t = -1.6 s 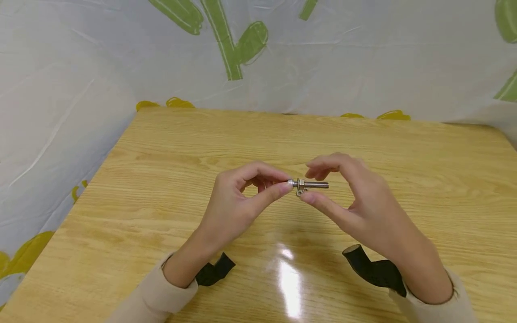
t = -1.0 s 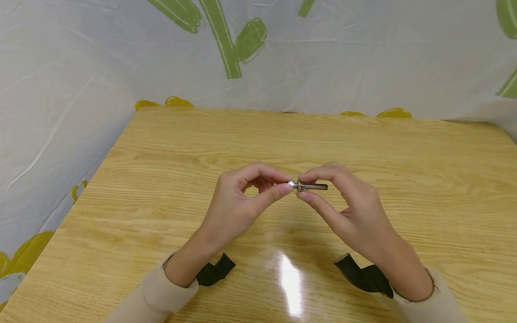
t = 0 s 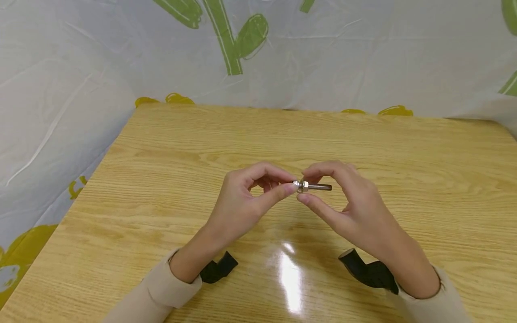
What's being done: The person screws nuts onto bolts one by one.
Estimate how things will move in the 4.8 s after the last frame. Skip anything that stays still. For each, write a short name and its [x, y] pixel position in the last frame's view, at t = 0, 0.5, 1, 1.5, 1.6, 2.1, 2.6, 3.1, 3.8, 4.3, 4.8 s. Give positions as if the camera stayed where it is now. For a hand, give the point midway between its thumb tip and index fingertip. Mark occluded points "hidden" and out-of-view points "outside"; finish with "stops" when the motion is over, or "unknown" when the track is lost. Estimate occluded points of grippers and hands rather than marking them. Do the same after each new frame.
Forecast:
silver socket-head bolt: [313, 187] [311, 184] [308, 186] [311, 185] [311, 185] [299, 188] [312, 187] [313, 188] [317, 191] stops

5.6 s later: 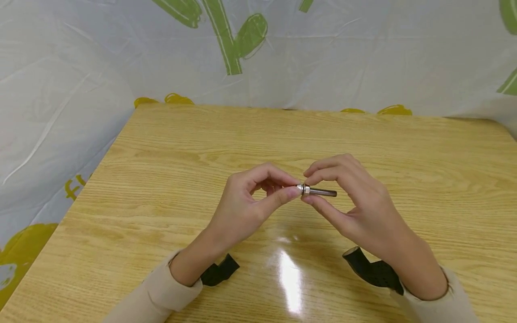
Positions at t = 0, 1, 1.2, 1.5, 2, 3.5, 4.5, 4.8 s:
silver socket-head bolt: [317, 191] [317, 192] [317, 192] [319, 191] [318, 192] [288, 197] [285, 203] [285, 203]
silver hex nut: [307, 189] [307, 191] [307, 190] [306, 188] [307, 190] hidden [279, 203] [279, 203]
left hand: [307, 190] [307, 191] [307, 191] [307, 191] [308, 191] [290, 194] [282, 193] [282, 195]
right hand: [315, 192] [312, 193] [311, 194] [311, 197] [313, 192] [320, 175] [322, 178] [322, 179]

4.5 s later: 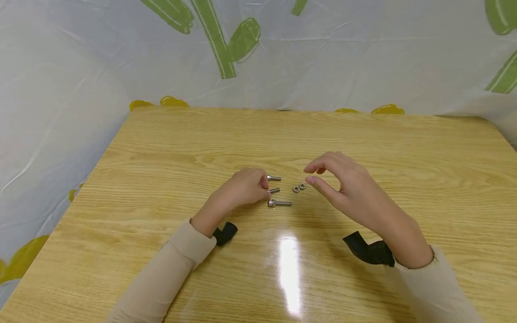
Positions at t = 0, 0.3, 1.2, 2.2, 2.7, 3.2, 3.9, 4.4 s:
silver socket-head bolt: [273, 190] [273, 192] [277, 182] [285, 181] [285, 176] [289, 166] [294, 168] [299, 172]
silver hex nut: [302, 187] [302, 187] [302, 187] [303, 188] [306, 179] [311, 166] [306, 168] [312, 172]
left hand: [277, 194] [277, 196] [279, 186] [286, 182] [286, 179] [290, 169] [295, 170] [298, 174]
right hand: [314, 178] [315, 179] [312, 183] [310, 191] [316, 189] [318, 170] [317, 170] [321, 174]

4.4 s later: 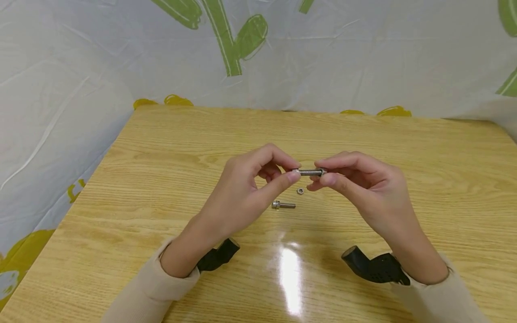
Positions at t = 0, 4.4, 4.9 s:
right hand: [331, 175] [335, 176] [347, 183]

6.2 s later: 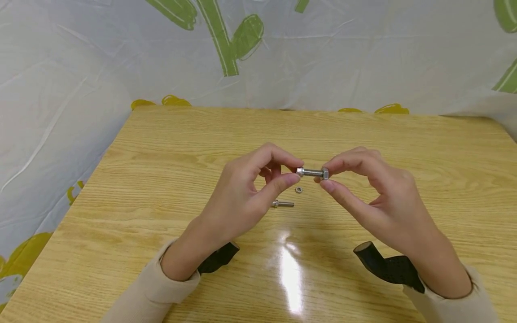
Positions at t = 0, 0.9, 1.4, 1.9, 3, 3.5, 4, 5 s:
silver hex nut: [326, 173] [331, 183] [324, 175] [324, 176] stops
right hand: [334, 180] [340, 184] [332, 177] [331, 184] [329, 179] [328, 185] [338, 189] [332, 184]

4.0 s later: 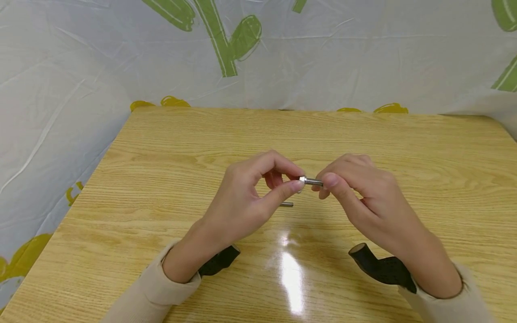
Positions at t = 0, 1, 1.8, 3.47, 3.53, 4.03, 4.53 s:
right hand: [336, 189] [329, 183] [335, 186] [328, 187] stops

